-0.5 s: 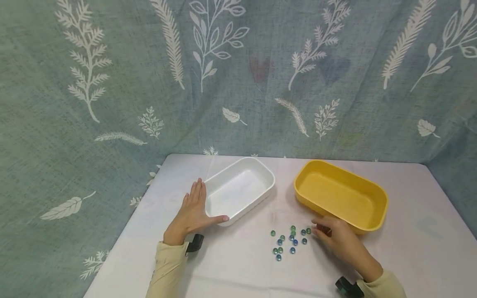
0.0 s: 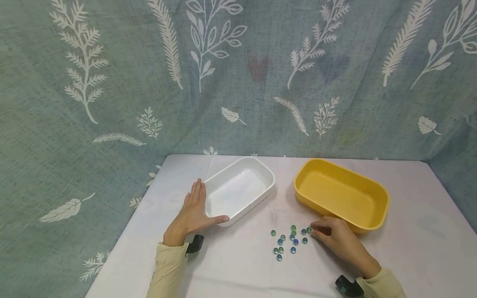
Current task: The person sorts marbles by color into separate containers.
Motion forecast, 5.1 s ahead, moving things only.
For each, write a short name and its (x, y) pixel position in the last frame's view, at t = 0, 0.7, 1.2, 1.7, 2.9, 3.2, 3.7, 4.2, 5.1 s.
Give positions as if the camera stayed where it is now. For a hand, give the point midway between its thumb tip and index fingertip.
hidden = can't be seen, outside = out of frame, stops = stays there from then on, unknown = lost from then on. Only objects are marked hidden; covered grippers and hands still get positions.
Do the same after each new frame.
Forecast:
green glass marble: (309, 230) (308, 229) (307, 227) (303, 216) (268, 188) (258, 181) (245, 175) (237, 171) (225, 170)
right hand: (301, 229) (299, 231) (299, 228) (294, 217) (264, 186) (257, 179) (247, 172) (242, 167) (232, 165)

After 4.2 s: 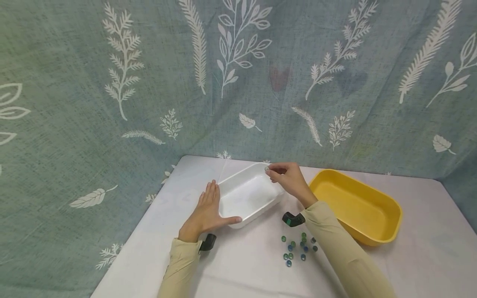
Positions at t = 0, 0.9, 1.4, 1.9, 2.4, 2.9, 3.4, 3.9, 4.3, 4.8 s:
green glass marble: (267, 169) (253, 167) (250, 173) (247, 178) (243, 185) (236, 194) stops
right hand: (258, 170) (248, 168) (246, 175) (246, 179) (247, 183) (248, 174) (259, 176) (283, 192) (296, 205) (299, 215)

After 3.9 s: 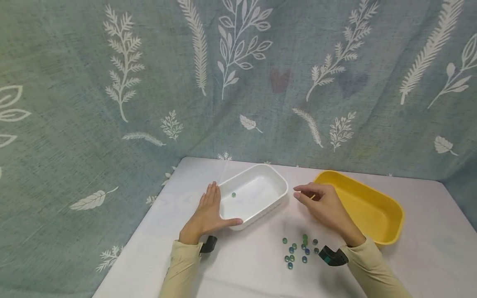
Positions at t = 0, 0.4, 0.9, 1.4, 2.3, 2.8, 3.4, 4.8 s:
green glass marble: (305, 237) (305, 237) (305, 237) (305, 237) (305, 237) (306, 236) (307, 237) (297, 194)
right hand: (284, 193) (297, 207) (300, 216) (296, 223) (297, 233) (297, 234) (296, 236) (287, 196)

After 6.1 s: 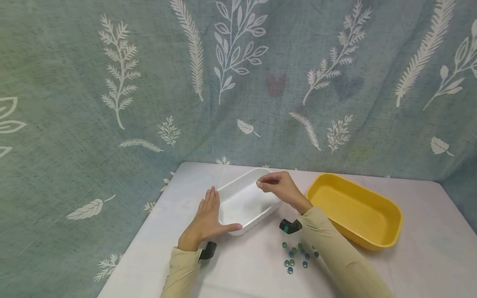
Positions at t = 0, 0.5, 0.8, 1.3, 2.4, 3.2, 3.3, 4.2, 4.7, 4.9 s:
green glass marble: (259, 183) (251, 184) (250, 188) hidden (236, 216) (236, 216) (236, 216) hidden hidden hidden
right hand: (249, 183) (242, 184) (241, 187) (244, 191) (272, 192) (293, 220) (294, 223) (293, 242) stops

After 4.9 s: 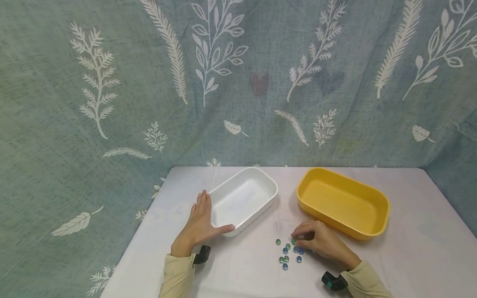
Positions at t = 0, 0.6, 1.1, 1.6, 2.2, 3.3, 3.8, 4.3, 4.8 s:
green glass marble: (294, 241) (293, 240) (294, 236) (296, 228) (292, 216) (262, 194) (252, 188) (244, 184) (236, 184)
right hand: (283, 240) (283, 240) (284, 236) (286, 227) (282, 216) (255, 193) (247, 186) (240, 181) (234, 180)

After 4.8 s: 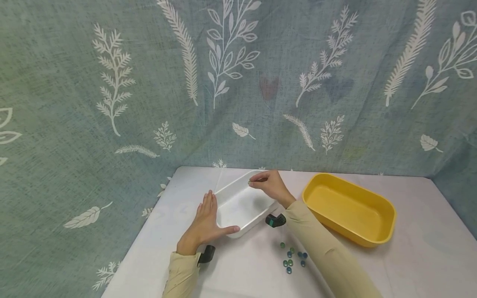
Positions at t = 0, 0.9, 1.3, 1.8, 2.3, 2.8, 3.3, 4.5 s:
green glass marble: (250, 183) (248, 185) (241, 193) (231, 202) stops
right hand: (241, 182) (240, 185) (240, 186) (241, 184) (250, 179) (267, 193) (280, 208) (276, 236)

